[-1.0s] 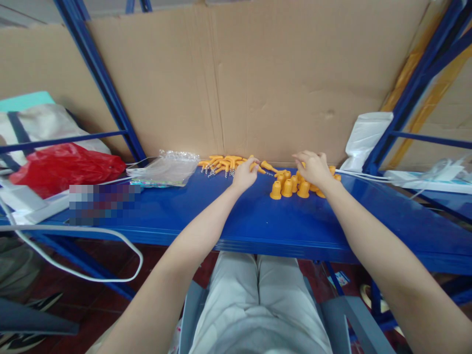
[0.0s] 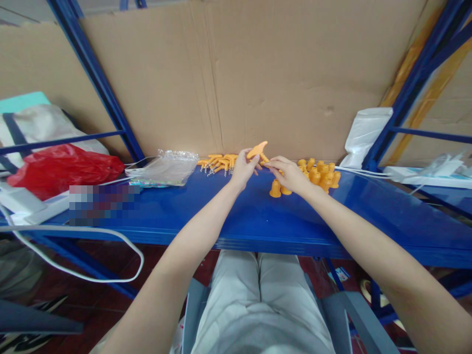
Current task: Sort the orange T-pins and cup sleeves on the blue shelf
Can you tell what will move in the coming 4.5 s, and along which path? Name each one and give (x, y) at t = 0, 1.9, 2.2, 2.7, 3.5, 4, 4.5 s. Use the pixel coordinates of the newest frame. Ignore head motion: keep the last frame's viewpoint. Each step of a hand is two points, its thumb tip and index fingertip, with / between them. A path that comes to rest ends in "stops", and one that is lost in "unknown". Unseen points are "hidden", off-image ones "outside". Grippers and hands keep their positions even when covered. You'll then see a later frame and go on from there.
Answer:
orange T-handle corkscrew pin: (259, 151) (236, 156) (236, 155) hidden hidden hidden hidden
orange T-handle corkscrew pin: (278, 170) (278, 170) (278, 170) (278, 170) (278, 170) (277, 168) (269, 141)
orange cup sleeve: (266, 163) (266, 163) (266, 163) (266, 163) (266, 163) (265, 163) (281, 140)
left hand: (261, 152)/(257, 149) (242, 163)/(245, 162) (236, 162)/(237, 156) (244, 164)/(243, 159) (264, 167)/(262, 159) (280, 175)/(281, 172) (271, 145)/(274, 142)
right hand: (269, 167)/(258, 167) (288, 167)/(282, 166) (293, 163)/(287, 163) (300, 162)/(293, 162) (310, 156)/(304, 157) (309, 155)/(302, 154) (296, 153)/(296, 143)

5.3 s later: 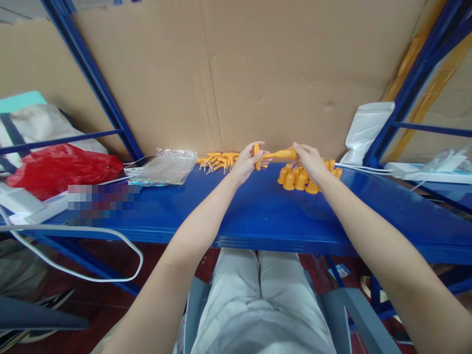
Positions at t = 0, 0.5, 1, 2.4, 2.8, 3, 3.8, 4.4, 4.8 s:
orange T-handle corkscrew pin: (259, 155) (256, 153) (255, 151) (243, 153) (241, 152) stops
orange cup sleeve: (287, 154) (279, 154) (279, 153) (288, 150) (287, 151) (283, 154) (266, 179) (274, 176) (275, 174)
left hand: (265, 149)/(264, 142) (261, 150)/(259, 149) (259, 139)/(255, 149) (238, 147)/(241, 150) (237, 146)/(237, 150) stops
right hand: (290, 142)/(285, 149) (282, 149)/(278, 149) (282, 144)/(280, 147) (292, 158)/(289, 148) (286, 157)/(283, 148) (279, 159)/(280, 155) (266, 178)/(264, 172) (276, 175)/(272, 172) (277, 175)/(275, 171)

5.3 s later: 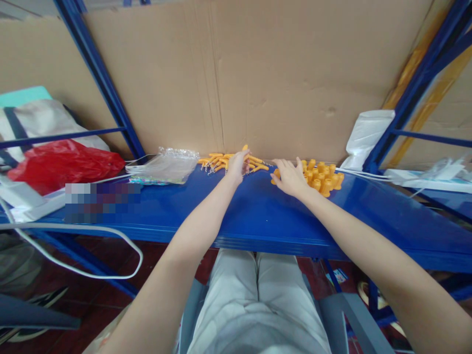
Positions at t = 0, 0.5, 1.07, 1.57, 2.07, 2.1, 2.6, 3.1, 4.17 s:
orange T-handle corkscrew pin: (248, 154) (255, 155) (268, 153) (282, 148) (277, 156) (277, 156) (257, 145) (230, 159) hidden
left hand: (249, 148)/(251, 150) (255, 147)/(259, 150) (262, 156)/(264, 154) (274, 169)/(272, 170) (279, 170)/(274, 175) (279, 170)/(273, 175) (262, 162)/(259, 164) (236, 163)/(234, 161) (211, 159)/(211, 147)
right hand: (272, 172)/(269, 163) (266, 171)/(260, 167) (263, 173)/(258, 171) (274, 164)/(267, 162) (275, 168)/(265, 162) (275, 168)/(265, 162) (273, 170)/(264, 159) (272, 172)/(263, 163) (295, 157)/(288, 150)

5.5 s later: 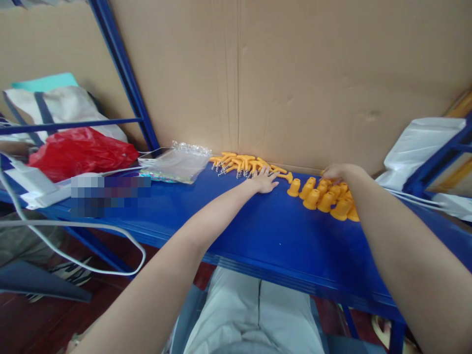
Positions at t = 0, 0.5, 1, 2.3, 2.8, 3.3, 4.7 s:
orange T-handle corkscrew pin: hidden (325, 170) (314, 156) (275, 155) (277, 158) (276, 158) hidden
orange cup sleeve: hidden hidden (338, 131) (307, 166) (307, 166) (311, 165) (307, 171)
left hand: (278, 183)/(277, 172) (278, 179)/(279, 165) (295, 159)/(292, 150) (276, 157)/(278, 154) (279, 153)/(277, 155) (279, 147)/(275, 158) unknown

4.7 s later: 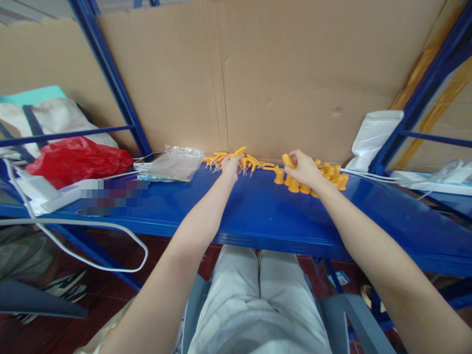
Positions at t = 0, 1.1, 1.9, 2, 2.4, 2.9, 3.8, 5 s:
orange T-handle corkscrew pin: hidden (247, 157) (257, 157) (258, 157) (259, 157) (264, 153) (240, 160) hidden
orange cup sleeve: (289, 161) (283, 180) hidden hidden hidden (280, 178) stops
right hand: (285, 166)/(286, 158) (286, 176)/(282, 176) (260, 180)/(252, 166) (259, 183)/(251, 167) (260, 183)/(252, 170) (266, 177)/(259, 168) (268, 176)/(259, 171) (297, 157)/(291, 154)

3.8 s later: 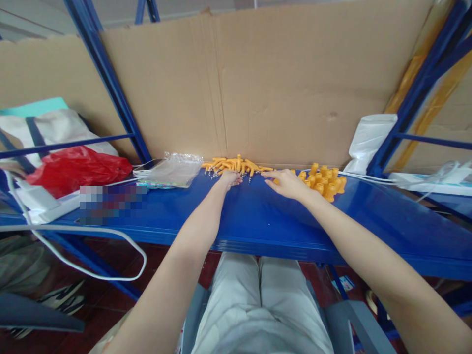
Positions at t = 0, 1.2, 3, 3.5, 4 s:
left hand: (241, 174)/(243, 171) (243, 182)/(246, 177) (307, 190)/(291, 163) (308, 189)/(289, 164) unknown
right hand: (267, 180)/(257, 175) (295, 161)/(288, 158) (341, 167)/(334, 163) unknown

